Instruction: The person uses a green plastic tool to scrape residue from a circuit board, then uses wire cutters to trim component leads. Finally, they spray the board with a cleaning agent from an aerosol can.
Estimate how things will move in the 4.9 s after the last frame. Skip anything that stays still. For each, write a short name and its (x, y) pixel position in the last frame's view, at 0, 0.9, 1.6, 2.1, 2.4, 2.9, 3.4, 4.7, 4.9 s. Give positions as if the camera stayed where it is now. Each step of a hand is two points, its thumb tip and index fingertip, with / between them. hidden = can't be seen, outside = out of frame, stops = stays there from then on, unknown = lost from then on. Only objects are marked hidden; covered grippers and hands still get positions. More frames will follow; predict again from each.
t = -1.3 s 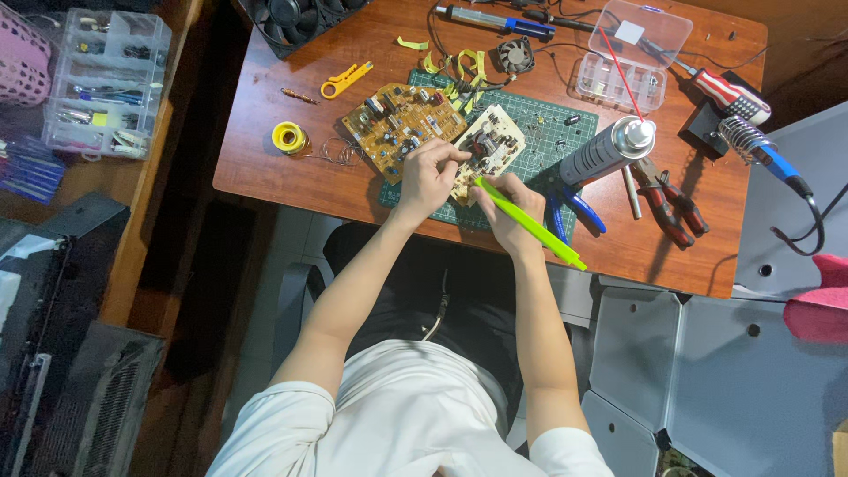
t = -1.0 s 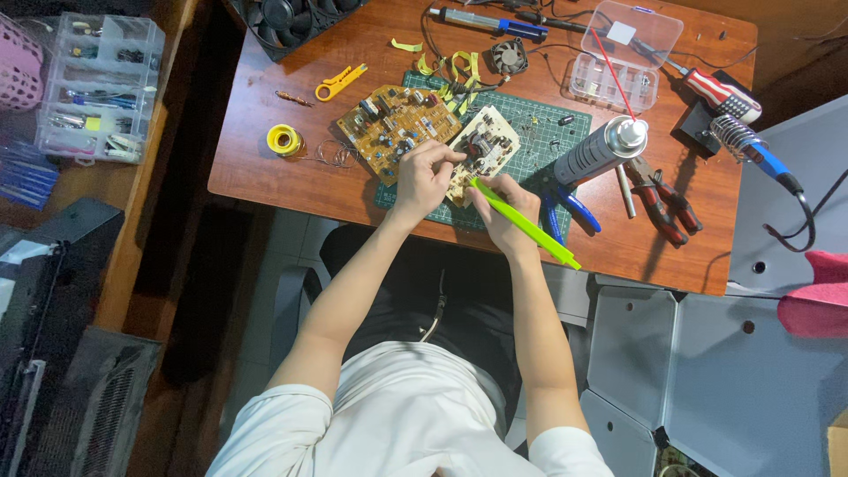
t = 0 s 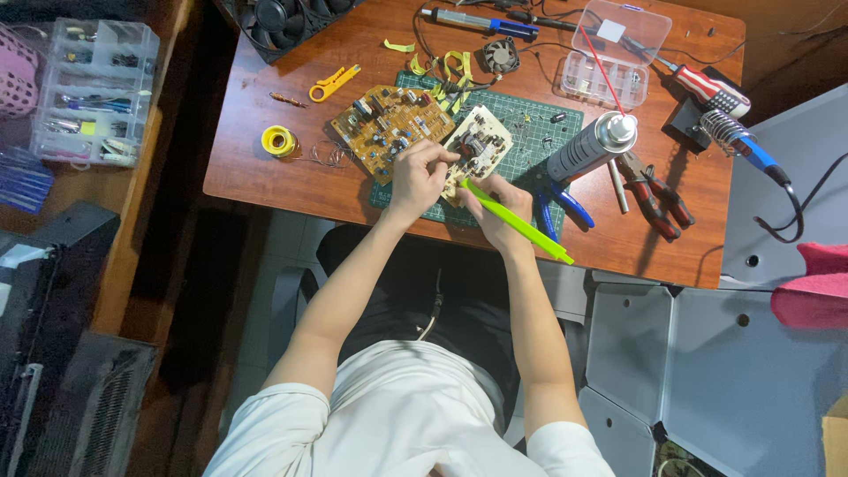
green plastic scraper tool: (517, 221) (519, 222) (518, 221) (517, 222) (515, 225) (517, 222) (522, 223) (528, 211) (530, 210)

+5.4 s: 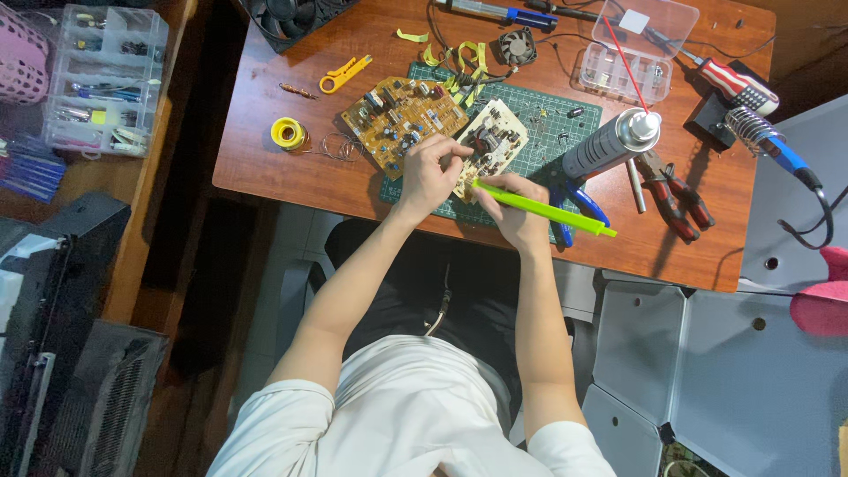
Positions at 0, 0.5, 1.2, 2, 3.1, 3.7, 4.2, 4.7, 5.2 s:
left hand: (452, 156)/(470, 155) (454, 157)/(470, 156) (454, 156)/(470, 156) (454, 154)/(470, 153) (461, 152)/(463, 126) (472, 158)/(464, 133) (472, 156)/(464, 139) (473, 156)/(466, 147) (472, 156)/(467, 147)

